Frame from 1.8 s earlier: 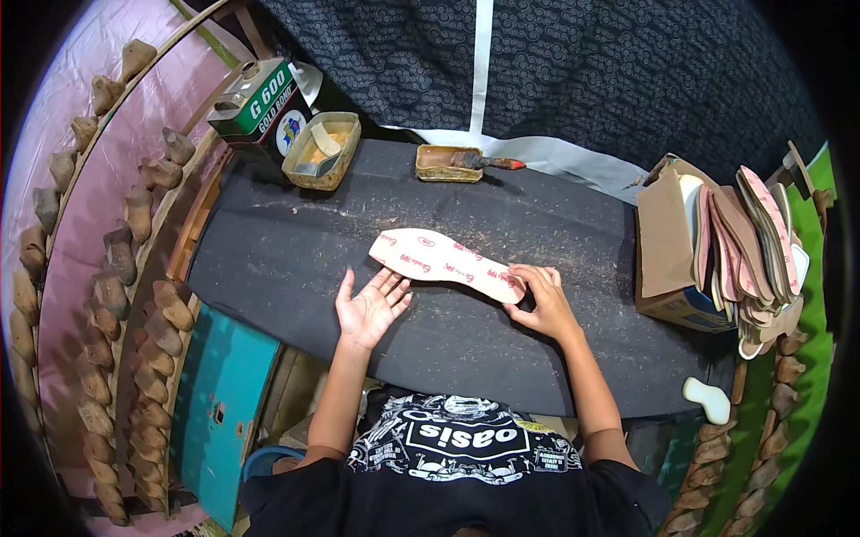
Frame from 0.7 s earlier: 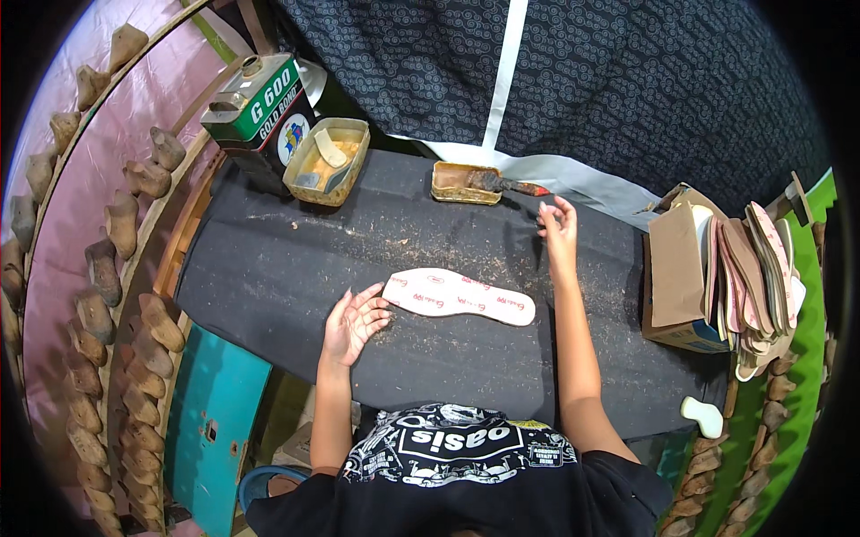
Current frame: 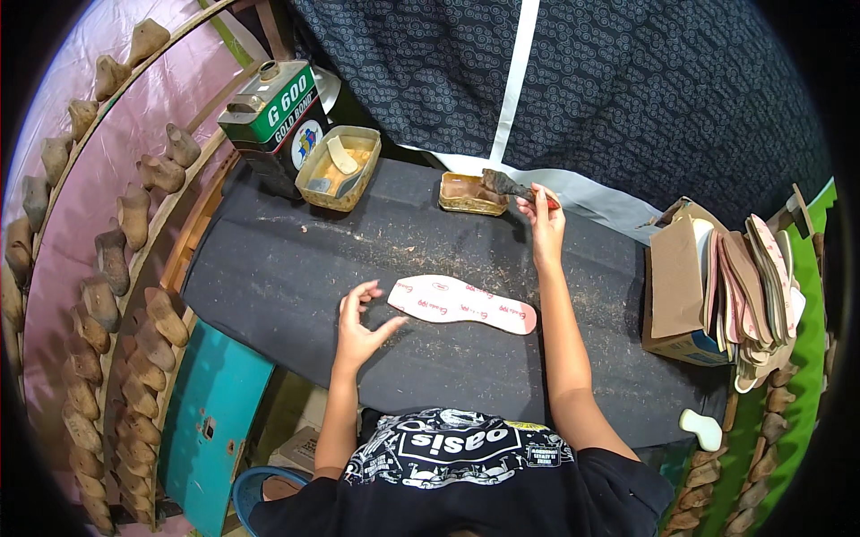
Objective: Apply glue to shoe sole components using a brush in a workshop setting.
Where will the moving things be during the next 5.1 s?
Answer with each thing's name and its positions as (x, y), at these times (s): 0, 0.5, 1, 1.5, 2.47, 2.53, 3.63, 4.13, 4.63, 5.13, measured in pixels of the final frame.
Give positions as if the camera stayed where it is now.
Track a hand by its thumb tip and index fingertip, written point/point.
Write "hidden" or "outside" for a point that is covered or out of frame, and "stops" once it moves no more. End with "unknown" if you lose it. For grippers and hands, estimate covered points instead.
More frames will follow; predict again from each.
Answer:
glue brush with red handle: (519, 191) (532, 202) (490, 280) (485, 300) (464, 320) (464, 320) (489, 318) (489, 317) (501, 310) (487, 303)
left hand: (403, 323)/(373, 283) (404, 326)/(386, 265) (384, 295)/(370, 264) (383, 279)/(388, 271) (392, 294)/(396, 287) (392, 294)/(396, 287) unknown
right hand: (542, 192)/(532, 186) (558, 203)/(549, 195) (541, 284)/(525, 280) (533, 298)/(521, 297) (510, 312)/(491, 311) (509, 312)/(490, 310) (535, 310)/(520, 309) (531, 309)/(516, 307) (545, 300)/(531, 301) (529, 293)/(515, 294)

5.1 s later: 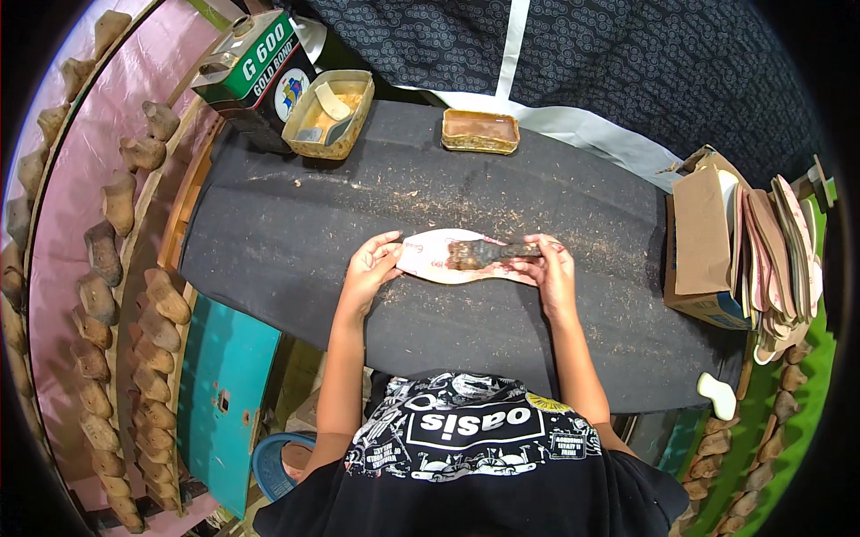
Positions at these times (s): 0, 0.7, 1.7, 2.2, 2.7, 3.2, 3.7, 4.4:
glue brush with red handle: (499, 251) (485, 250) (493, 245) (525, 251) (498, 230) (496, 226) (499, 223) (558, 238)
right hand: (545, 239)/(529, 240) (534, 233)/(519, 234) (543, 230)/(530, 231) (564, 239)/(553, 239) (529, 209)/(519, 214) (506, 200)/(511, 204) (516, 194)/(514, 201) (572, 214)/(577, 225)

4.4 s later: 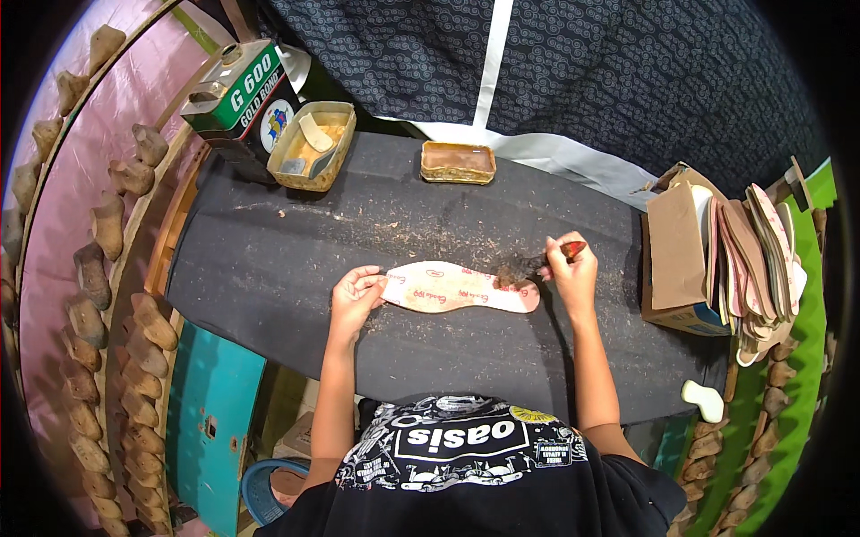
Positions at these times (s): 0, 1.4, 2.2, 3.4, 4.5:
glue brush with red handle: (535, 264) (524, 291) (516, 286) (570, 298) (521, 281)
right hand: (548, 241)/(553, 251) (547, 267)/(545, 262) (527, 264)/(538, 272) (584, 278)/(595, 280) (541, 258)/(549, 254)

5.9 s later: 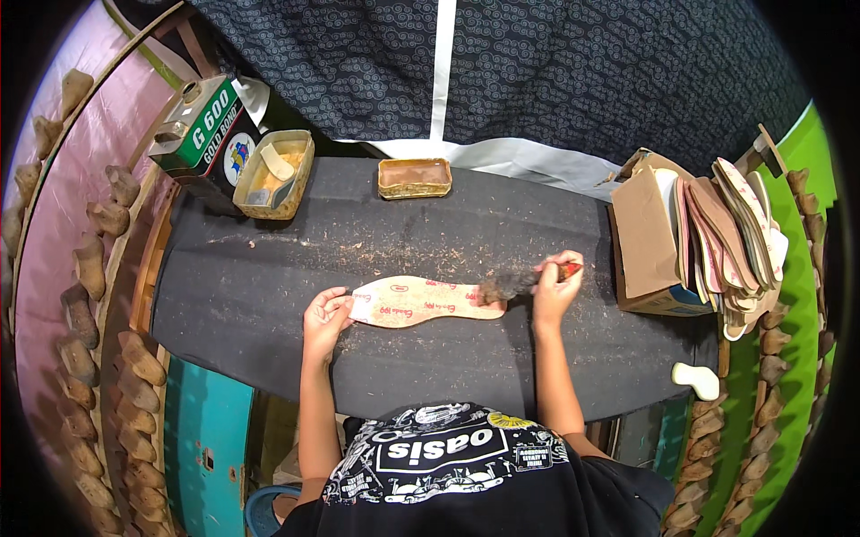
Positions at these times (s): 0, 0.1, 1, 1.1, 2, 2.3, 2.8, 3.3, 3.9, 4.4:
glue brush with red handle: (527, 281) (494, 276) (495, 277) (494, 280) (530, 304) (531, 298) (533, 317) (511, 272) (449, 171) (454, 171)
right hand: (549, 260)/(558, 259) (517, 255)/(526, 254) (511, 255)/(530, 261) (504, 260)/(525, 265) (526, 298)/(552, 302) (531, 292)/(554, 301) (530, 312)/(553, 320) (544, 253)/(547, 259) (470, 159)/(467, 163) (475, 163)/(473, 164)

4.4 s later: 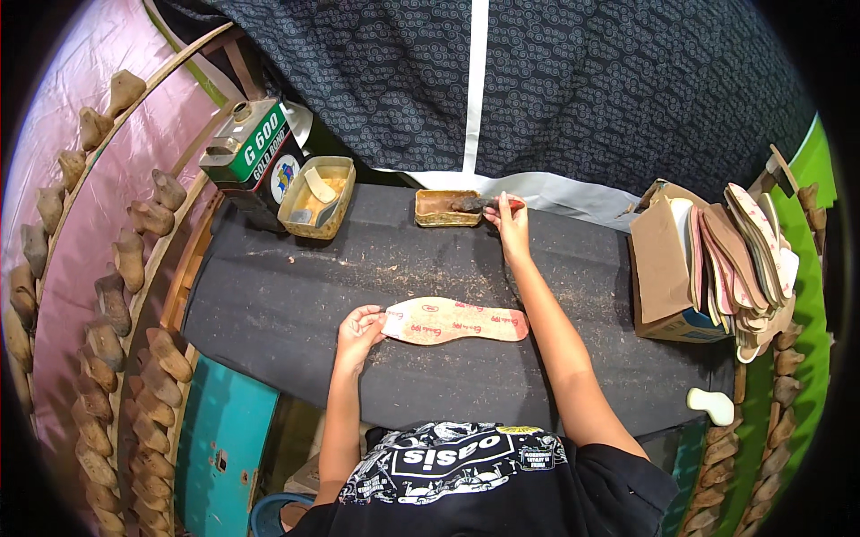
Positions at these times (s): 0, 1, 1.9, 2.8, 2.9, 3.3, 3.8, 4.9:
pale pink insole with red print: (454, 321) (404, 353) (341, 527) outside outside outside hidden hidden
salmon pink insole with red print: hidden hidden hidden hidden hidden hidden (707, 282) (707, 253)
left hand: (384, 318)/(379, 309) (326, 383)/(318, 377) outside (266, 520)/(262, 515) (271, 501)/(265, 492) (348, 436)/(343, 416) (560, 367)/(556, 352) (677, 235)/(667, 244)
right hand: (504, 195)/(502, 197) (479, 297)/(463, 311) (345, 508)/(361, 514) (340, 494)/(352, 483) (347, 485)/(355, 474) (464, 453)/(458, 435) (645, 389)/(633, 375) (712, 322)/(708, 304)

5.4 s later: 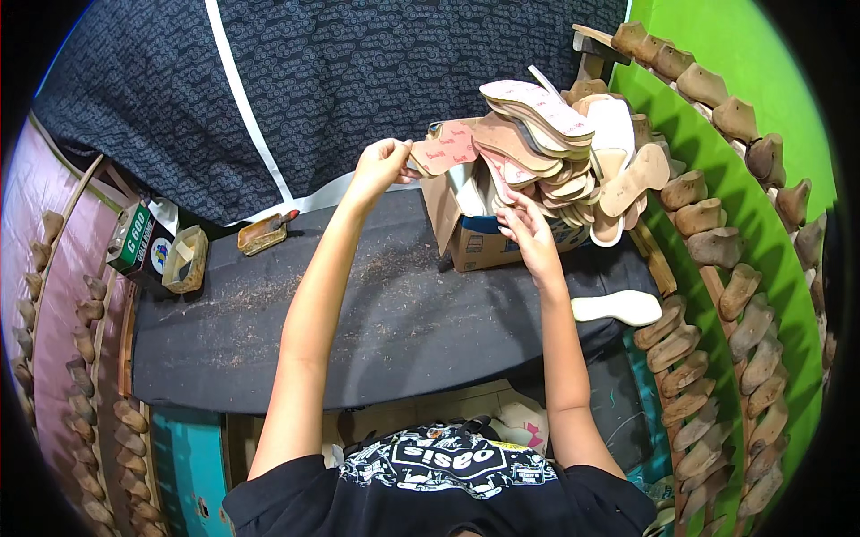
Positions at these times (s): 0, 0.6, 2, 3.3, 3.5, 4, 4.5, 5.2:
glue brush with red handle: (281, 220) (281, 220) (281, 220) (281, 220) (281, 220) (283, 220) (270, 214) (293, 238)
salmon pink insole with red print: (446, 148) (453, 137) (228, 321) (254, 297) (263, 300) stops
left hand: (412, 140)/(412, 157) (426, 124)/(428, 141) (251, 351)/(260, 353) (228, 282)/(240, 284) (227, 285)/(240, 285) (231, 296)/(245, 293) (232, 299)/(245, 295) (244, 305)/(258, 299)
right hand: (509, 213)/(509, 193) (508, 206)/(518, 177) (311, 320)/(305, 325) (325, 323)/(319, 280) (315, 265)/(328, 238) (297, 213)/(300, 213) (292, 212)/(293, 205) (327, 228)/(324, 232)

